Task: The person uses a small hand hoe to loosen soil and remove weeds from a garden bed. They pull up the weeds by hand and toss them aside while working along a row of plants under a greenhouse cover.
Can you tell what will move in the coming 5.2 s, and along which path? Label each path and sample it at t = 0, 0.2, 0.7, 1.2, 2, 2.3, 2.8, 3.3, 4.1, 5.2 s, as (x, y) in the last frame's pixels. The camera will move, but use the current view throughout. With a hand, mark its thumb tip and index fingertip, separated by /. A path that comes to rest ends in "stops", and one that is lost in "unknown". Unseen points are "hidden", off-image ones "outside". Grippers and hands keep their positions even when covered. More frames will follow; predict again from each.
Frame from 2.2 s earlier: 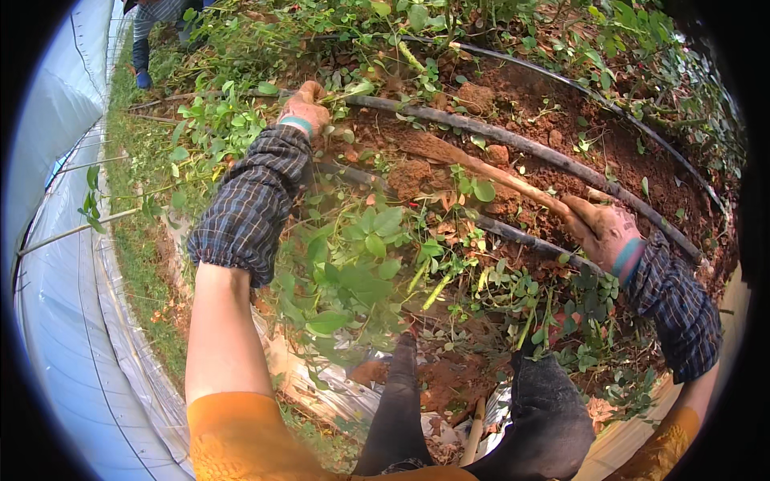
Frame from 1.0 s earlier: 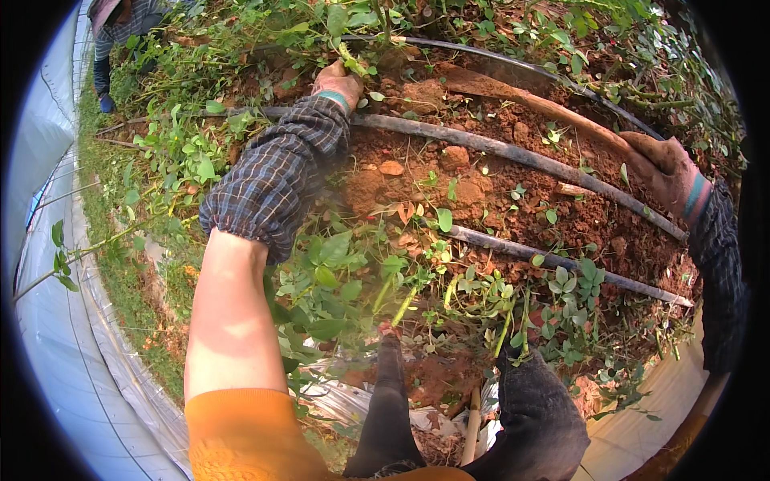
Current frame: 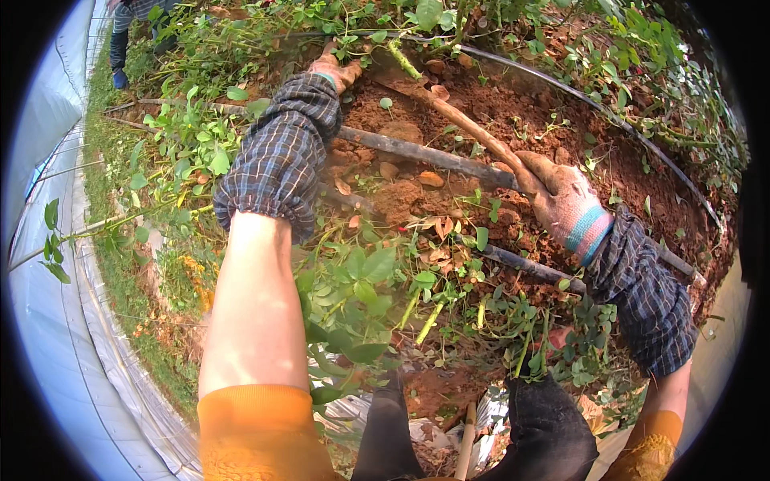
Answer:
small wooden-handled hand hoe: (467, 124) (475, 129) (460, 124) (622, 238) (540, 230) (621, 260) (577, 256) (597, 216) (539, 263) (568, 278)
bunch of leafy green weeds: (351, 48) (350, 45) (322, 44) (441, 174) (351, 88) (339, 121) (340, 142) (412, 151) (444, 166) (447, 210)
black irrigation hose: (511, 260) (511, 260) (511, 260) (511, 260) (511, 260) (511, 260) (511, 260) (511, 260) (511, 260) (561, 263)
left hand: (331, 74)/(334, 54) (337, 66)/(339, 59) (310, 76)/(310, 62) (400, 201)/(439, 177) (351, 107)/(345, 93) (331, 147)/(330, 116) (324, 159)/(328, 124) (400, 166)/(404, 147) (434, 191)/(422, 164) (411, 205)/(420, 207)
right hand: (523, 173)/(519, 158) (536, 198)/(532, 183) (495, 167)/(495, 152) (686, 277)/(685, 254) (602, 254)/(603, 235) (683, 276)/(684, 249) (636, 270)/(636, 249) (663, 251)/(662, 231) (601, 282)/(603, 279) (622, 306)/(628, 291)

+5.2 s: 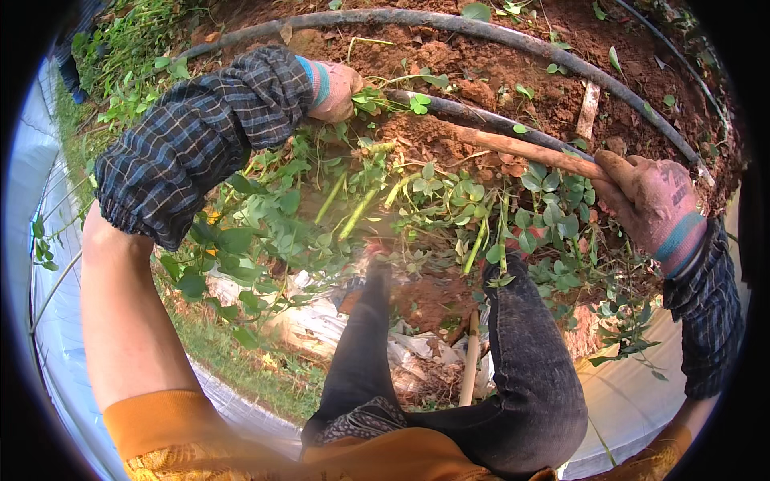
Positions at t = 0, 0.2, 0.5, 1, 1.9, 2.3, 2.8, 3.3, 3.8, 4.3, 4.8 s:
small wooden-handled hand hoe: (515, 147) (500, 154) (550, 130) (547, 132) (540, 134) (541, 135) (536, 138) (536, 135) (519, 202) (482, 303) (496, 310)
bunch of leafy green weeds: (375, 99) (370, 105) (366, 103) (393, 131) (376, 117) (390, 122) (394, 124) (387, 118) (357, 57) (145, 274) (409, 225)
black irrigation hose: (481, 118) (485, 116) (504, 88) (509, 95) (505, 99) (505, 99) (503, 102) (500, 103) (491, 114) stops
left hand: (332, 102)/(346, 102) (339, 110)/(363, 107) (329, 113)/(361, 108) (364, 133)/(365, 133) (355, 127)/(367, 106) (360, 143)/(360, 126) (362, 137)/(381, 126) (363, 128)/(368, 115) (341, 83)/(370, 58) (151, 259)/(124, 235) (418, 217)/(410, 195)
right hand: (599, 185)/(606, 165) (576, 186)/(576, 183) (627, 182)/(626, 166) (625, 183)/(627, 164) (615, 183)/(616, 169) (614, 183)/(614, 166) (608, 191)/(608, 175) (605, 182)/(606, 171) (597, 281)/(590, 280) (522, 389)/(506, 381) (472, 395)/(469, 367)

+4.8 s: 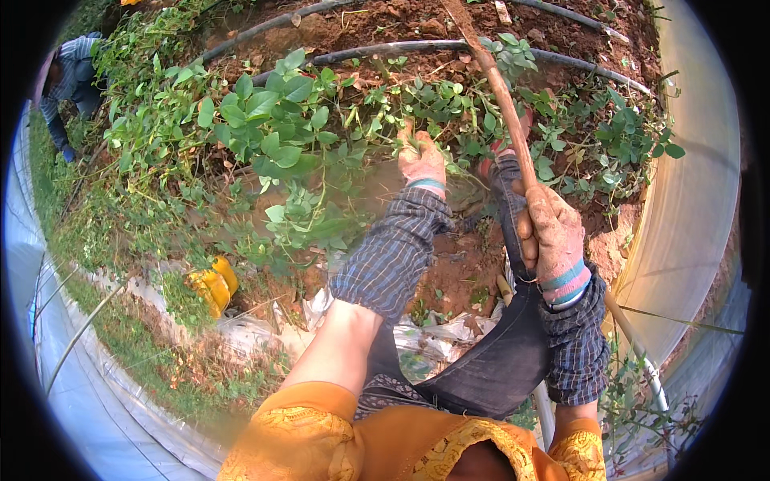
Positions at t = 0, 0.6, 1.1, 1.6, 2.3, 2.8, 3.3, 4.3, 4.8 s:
small wooden-handled hand hoe: (503, 96) (544, 68) (545, 63) (539, 65) (503, 79) (501, 81) (498, 74) (527, 67) (560, 75)
bunch of leafy green weeds: (415, 147) (389, 98) (388, 94) (400, 110) (414, 161) (423, 136) (416, 129) (406, 169) (459, 70)
left hand: (421, 133)/(408, 124) (412, 131)/(384, 118) (414, 129)/(385, 120) (391, 103)/(391, 125) (419, 153)/(406, 150) (435, 142)/(412, 135) (420, 122)/(418, 122) (419, 175)/(424, 179) (457, 99)/(457, 92)
right hand: (537, 190)/(520, 190) (588, 163)/(562, 169) (592, 160)/(565, 165) (585, 161)/(558, 165) (544, 168)/(531, 171) (543, 169)/(530, 175) (545, 167)/(532, 172) (547, 146)/(554, 138) (580, 149)/(573, 149)

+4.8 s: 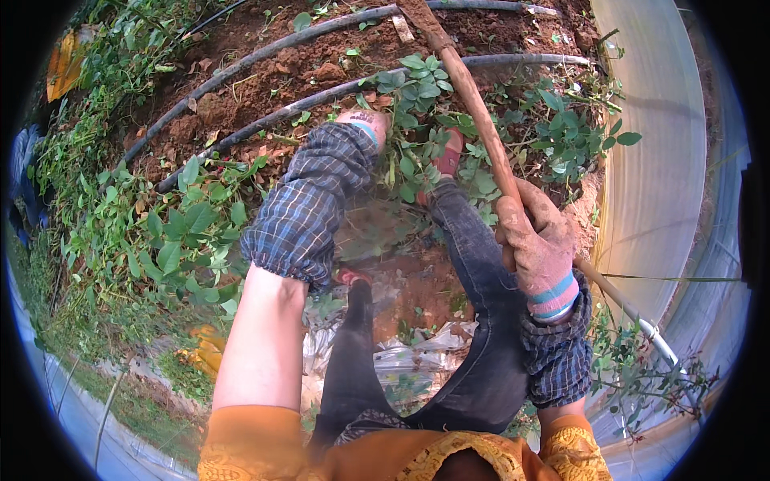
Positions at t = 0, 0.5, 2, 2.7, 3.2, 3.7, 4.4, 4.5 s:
small wooden-handled hand hoe: (473, 102) (495, 105) (494, 112) (478, 119) (471, 120) stops
bunch of leafy green weeds: (371, 106) (333, 64) (337, 58) (383, 122) (385, 135) (373, 117) (373, 124) (374, 124)
left hand: (374, 139)/(374, 128) (331, 89)/(329, 77) (342, 84)/(342, 72) (367, 163)/(369, 140) (364, 160)/(365, 142) (363, 135)/(368, 125) (365, 149)/(357, 126) (367, 148)/(357, 128)
right hand: (506, 195)/(502, 184) (526, 193)/(520, 178) (530, 202)/(519, 187) (516, 209)/(508, 193) stops

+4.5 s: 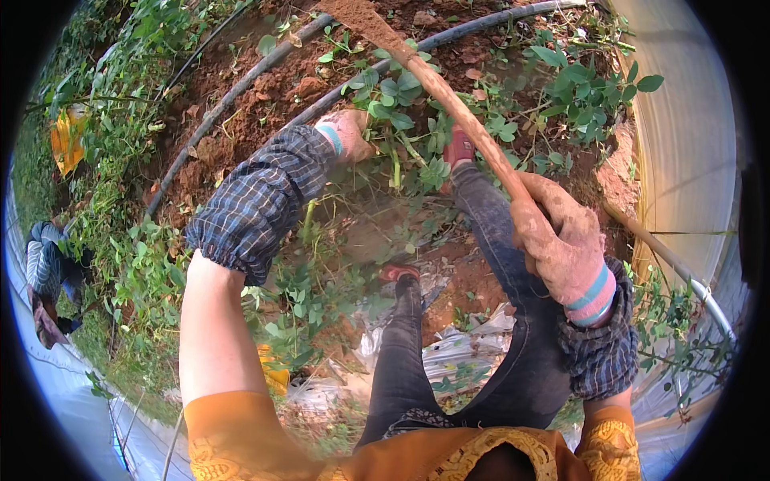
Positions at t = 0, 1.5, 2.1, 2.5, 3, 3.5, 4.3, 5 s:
small wooden-handled hand hoe: (454, 103) (484, 102) (520, 115) (511, 92) (457, 74) (450, 30) (314, 67) (319, 43)
bunch of leafy green weeds: (374, 124) (330, 60) (340, 48) (290, 82) (323, 39) (284, 27) (213, 49) (217, 51)
left hand: (372, 152)/(359, 132) (361, 105)/(352, 74) (344, 93)/(339, 79) (273, 117)/(266, 99) (305, 78)/(307, 60) (272, 52)/(275, 25) (230, 70)/(224, 69) (221, 80)/(227, 58)
right hand: (519, 205)/(516, 181) (536, 203)/(528, 175) (558, 211)/(547, 184) (561, 200)/(544, 177) (536, 193)/(531, 170) (541, 123)/(519, 119) (364, 114)/(359, 99) (379, 82)/(373, 61)

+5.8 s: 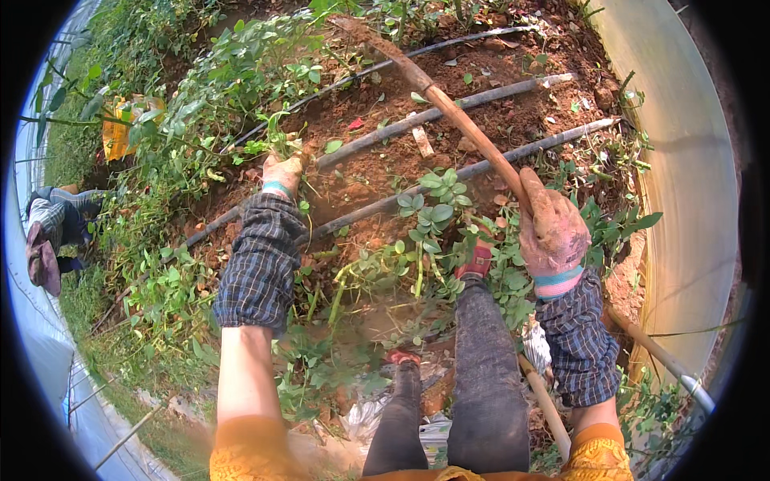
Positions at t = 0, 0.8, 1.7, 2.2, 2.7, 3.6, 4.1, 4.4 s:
small wooden-handled hand hoe: (451, 111) (365, 126) (499, 279) (549, 307) (541, 301) (532, 308) (537, 272) (529, 275)
bunch of leafy green weeds: (277, 139) (313, 152) (325, 127) (509, 196) (517, 158) (525, 161) (519, 172) (536, 168)
left hand: (300, 154)/(296, 149) (339, 163)/(326, 162) (332, 143)/(329, 138) (490, 214)/(502, 190) (501, 168)/(495, 156) (501, 166)/(504, 160) (504, 189)/(500, 166) (521, 190)/(514, 174)
right hand: (528, 208)/(528, 172) (402, 175)/(409, 170) (524, 356)/(527, 341) (538, 369)/(527, 366) (534, 369)/(525, 370) (520, 382)/(525, 377) (551, 330)/(536, 338) (532, 319)/(535, 304)

